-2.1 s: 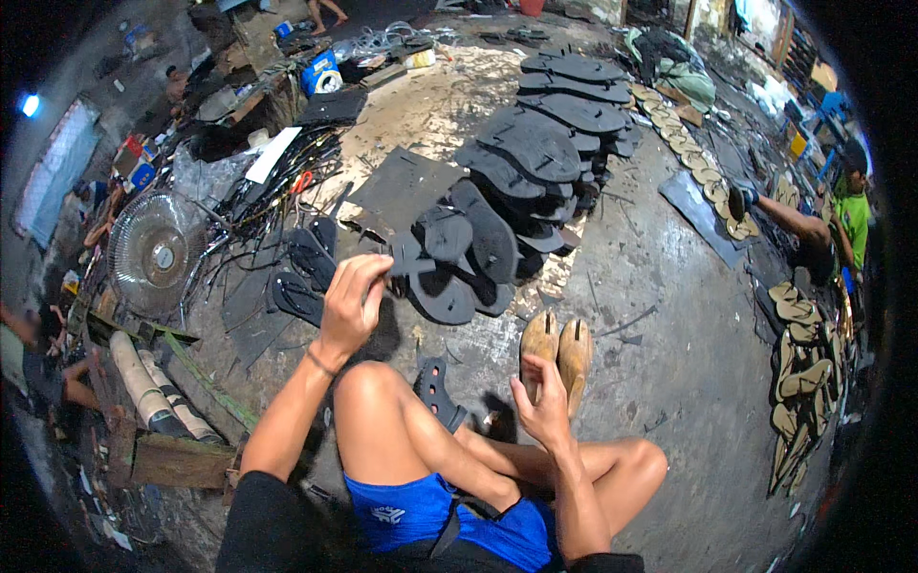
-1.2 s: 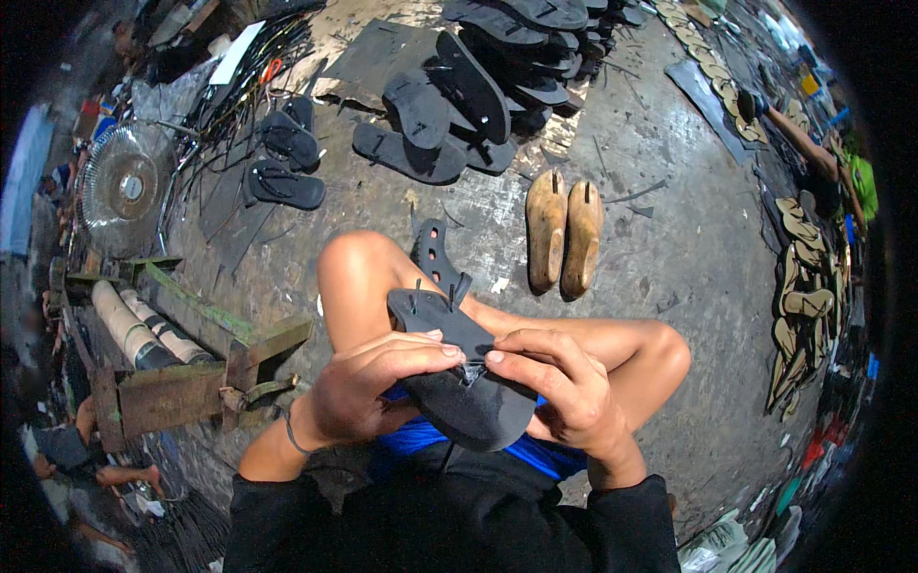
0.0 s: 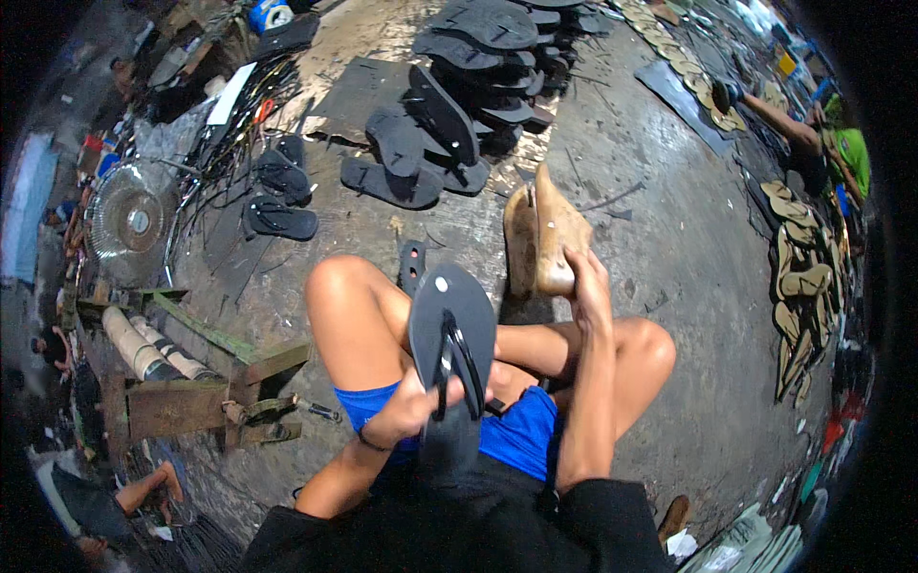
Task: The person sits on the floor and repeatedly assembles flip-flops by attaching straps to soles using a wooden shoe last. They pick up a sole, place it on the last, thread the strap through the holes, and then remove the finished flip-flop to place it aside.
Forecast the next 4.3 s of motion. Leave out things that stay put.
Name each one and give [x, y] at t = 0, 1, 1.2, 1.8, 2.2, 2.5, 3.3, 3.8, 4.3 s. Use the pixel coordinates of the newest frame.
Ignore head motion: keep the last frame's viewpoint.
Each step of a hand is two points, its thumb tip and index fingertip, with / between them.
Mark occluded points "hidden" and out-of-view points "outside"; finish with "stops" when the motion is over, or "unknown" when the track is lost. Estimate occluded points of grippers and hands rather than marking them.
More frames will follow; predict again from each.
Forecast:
black flip-flop: [452, 365] [386, 343] [375, 339] [423, 347] [385, 309] [400, 336] [415, 346] [454, 315] [522, 404]
wooden shoe last: [556, 236] [421, 352] [401, 333] [456, 351] [422, 305] [431, 337] [452, 341] [496, 338] [548, 441]
left hand: [463, 387]/[486, 352] [360, 334]/[432, 311] [361, 328]/[427, 308] [451, 390]/[450, 304] [400, 318]/[399, 281] [404, 356]/[403, 300] [378, 436]/[416, 309] [510, 402]/[443, 301] [490, 437]/[479, 456]
right hand: [569, 249]/[563, 242] [438, 419]/[459, 362] [417, 389]/[441, 338] [469, 296]/[476, 262] [448, 412]/[482, 326] [471, 422]/[482, 361] [463, 377]/[459, 356] [493, 427]/[487, 339] [580, 471]/[553, 406]

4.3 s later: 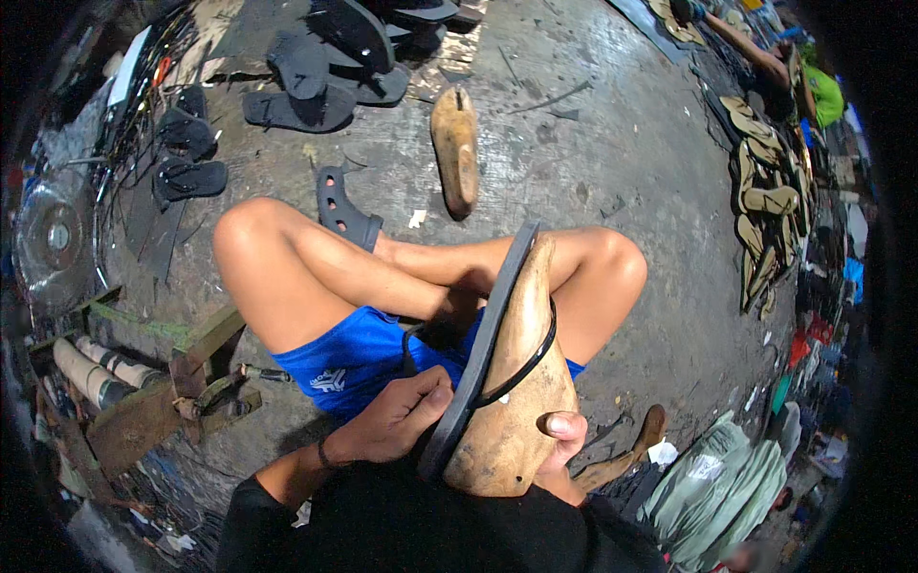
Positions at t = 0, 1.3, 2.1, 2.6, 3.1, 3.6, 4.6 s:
black flip-flop: [480, 351] [421, 253] [376, 213] [395, 223] [223, 166] [150, 239] [150, 239]
black flip-flop: [297, 110] [297, 110] [297, 110] [297, 110] [297, 110] [293, 121] [348, 339]
wooden shoe last: [516, 387] hidden [428, 226] [497, 154] [509, 145] stops
left hand: [449, 386]/[442, 407] [379, 324]/[370, 280] [316, 174]/[369, 148] [315, 181]/[401, 151] [193, 192]/[198, 182] [261, 221]/[238, 179] [339, 382]/[348, 339]
right hand: [558, 421]/[516, 342] [385, 314]/[411, 254] [439, 300]/[448, 243] [491, 165]/[513, 125] [362, 111]/[387, 90] [326, 121]/[349, 100] [409, 365]/[354, 320]

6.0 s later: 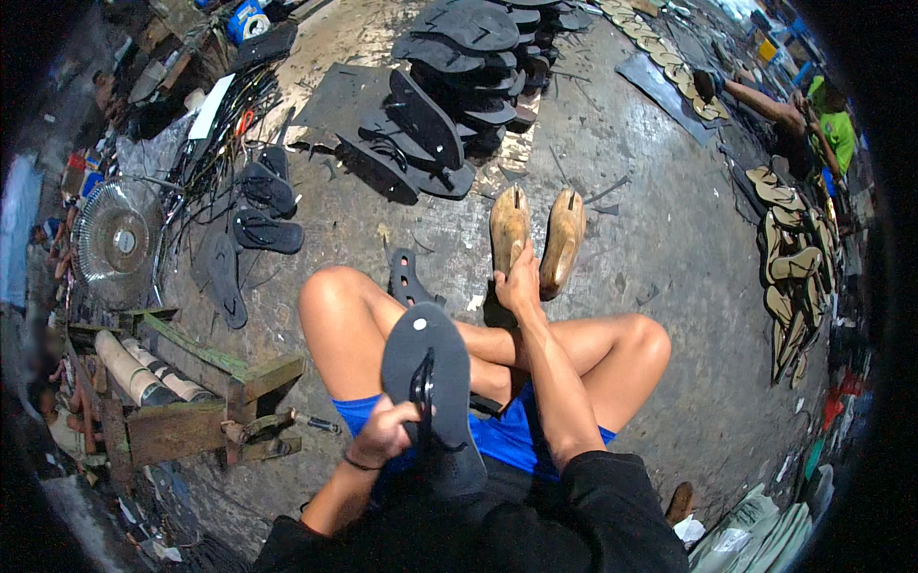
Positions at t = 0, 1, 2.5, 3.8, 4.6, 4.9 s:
black flip-flop: [433, 398] [394, 368] [405, 332] [506, 399] [545, 341] [465, 314]
wooden shoe last: [509, 236] [422, 365] [423, 323] [536, 427] hidden hidden
left hand: [425, 413]/[444, 373] [363, 358]/[426, 335] [418, 331]/[419, 291] [468, 423]/[466, 433] [459, 433]/[473, 372] [443, 381]/[433, 329]
right hand: [497, 268]/[526, 246] [454, 443]/[475, 378] [468, 409]/[466, 352] [572, 455]/[536, 390] [536, 442]/[535, 341] [447, 374]/[478, 308]

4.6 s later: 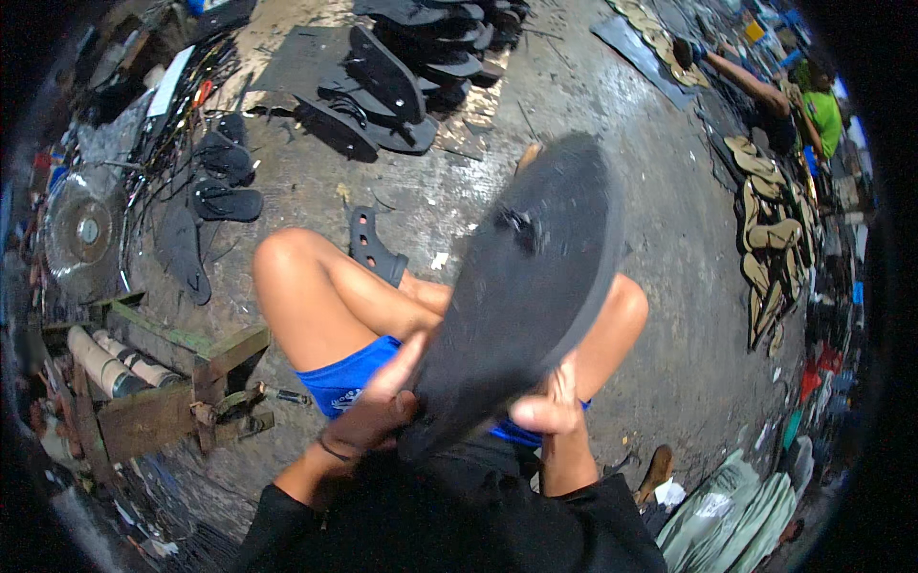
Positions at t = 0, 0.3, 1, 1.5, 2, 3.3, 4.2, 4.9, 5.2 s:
black flip-flop: [514, 294] [445, 270] [353, 209] [439, 285] [228, 158] [226, 187] stops
black flip-flop: [336, 129] [336, 129] [336, 129] [336, 129] [336, 129] [368, 307] [380, 338] [393, 322] [325, 265]
wooden shoe last: [529, 155] [529, 155] [529, 155] [529, 155] [529, 155] [529, 155] [529, 155] [514, 184] [419, 333]
wooden shoe last: hidden hidden [476, 274] [488, 198] stops
left hand: [426, 400]/[440, 333] [410, 343]/[399, 288] [279, 192]/[338, 173] [378, 234]/[458, 233] [205, 197]/[216, 193] [380, 350]/[391, 290] [362, 364]/[337, 335] [394, 333]/[417, 304] [291, 254]/[335, 223]
right hand: [510, 409]/[506, 298] [414, 336]/[445, 265] [492, 299]/[493, 262] [458, 212]/[452, 185] [391, 174]/[402, 159] [434, 388]/[433, 313] [415, 346]/[393, 303] [533, 197]/[527, 191] [507, 361]/[479, 326]

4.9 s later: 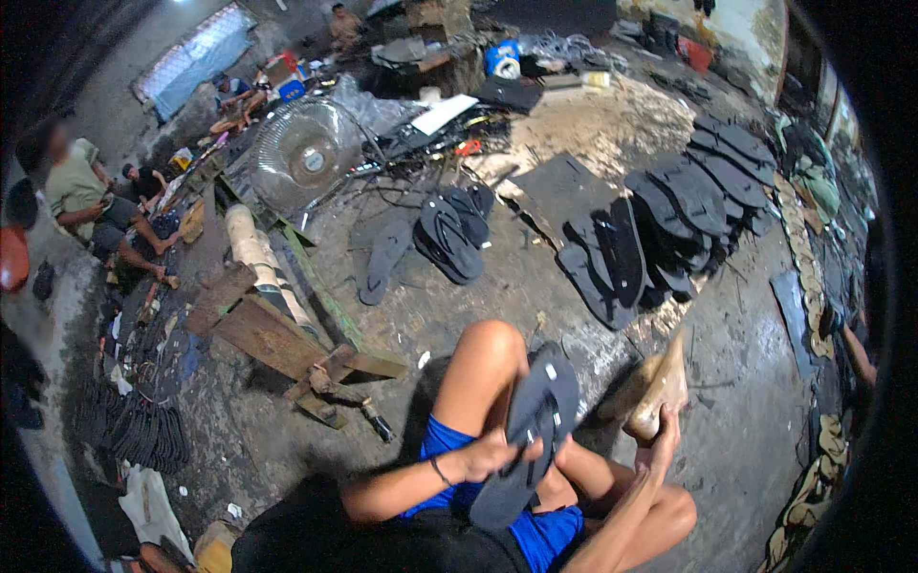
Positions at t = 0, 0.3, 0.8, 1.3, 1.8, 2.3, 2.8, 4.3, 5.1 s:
black flip-flop: [528, 437] [511, 365] [508, 408] [542, 401] [551, 436] [547, 414] [548, 464] [587, 509] [590, 437]
wooden shoe last: [661, 390] [565, 455] [525, 407] [553, 404] [560, 432] [553, 415] [527, 467] [578, 549] hidden
left hand: [537, 444]/[556, 436] [513, 346]/[544, 345] [486, 386]/[546, 397] [527, 392]/[547, 392] [556, 442]/[553, 393] [556, 423]/[542, 396] [519, 483]/[538, 445] [528, 530]/[508, 550] [536, 479]/[556, 439]
right hand: [667, 406]/[664, 399] [603, 503]/[591, 474] [515, 461]/[557, 430] [537, 450]/[579, 425] [578, 452]/[602, 417] [520, 492]/[572, 454] [538, 520]/[517, 506] outside/[590, 530] [554, 494]/[597, 448]

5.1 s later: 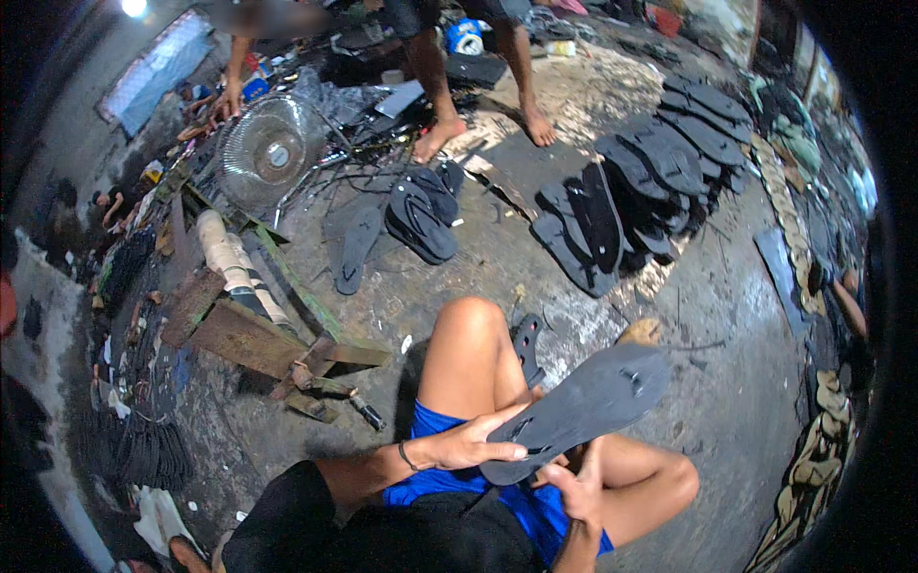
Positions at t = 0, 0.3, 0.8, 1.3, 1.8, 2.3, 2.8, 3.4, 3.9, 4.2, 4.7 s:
black flip-flop: [357, 248] [357, 248] [357, 248] [357, 248] [357, 248] [357, 248] [357, 248] [351, 239] [374, 225] [380, 234] [380, 234]
black flip-flop: [577, 408] [546, 416] [542, 363] [542, 349] [569, 403] [574, 322] [471, 181] stops
black flip-flop: [571, 256] [571, 256] [571, 256] [571, 256] [571, 256] [571, 256] [571, 256] [571, 256] [558, 250] [532, 232] [569, 351]
wooden shoe last: hidden hidden [575, 382] [641, 383] [649, 368] stops
left hand: [524, 458]/[542, 413] [503, 453]/[514, 416] [538, 325]/[581, 327] [516, 289]/[580, 298] [564, 352]/[613, 375] [568, 372]/[571, 351] [451, 214]/[418, 210] [363, 277]/[347, 267] [406, 258]/[394, 245] [505, 277]/[532, 241] [529, 401]/[558, 366]
right hand: [545, 471]/[585, 419] [513, 455]/[550, 418] [562, 419]/[615, 383] [638, 403]/[670, 390] [610, 351]/[614, 337] [631, 350]/[636, 338] [608, 363]/[610, 356] [600, 340]/[607, 337] [584, 288]/[595, 290] [564, 284]/[582, 275] [561, 424]/[581, 369]

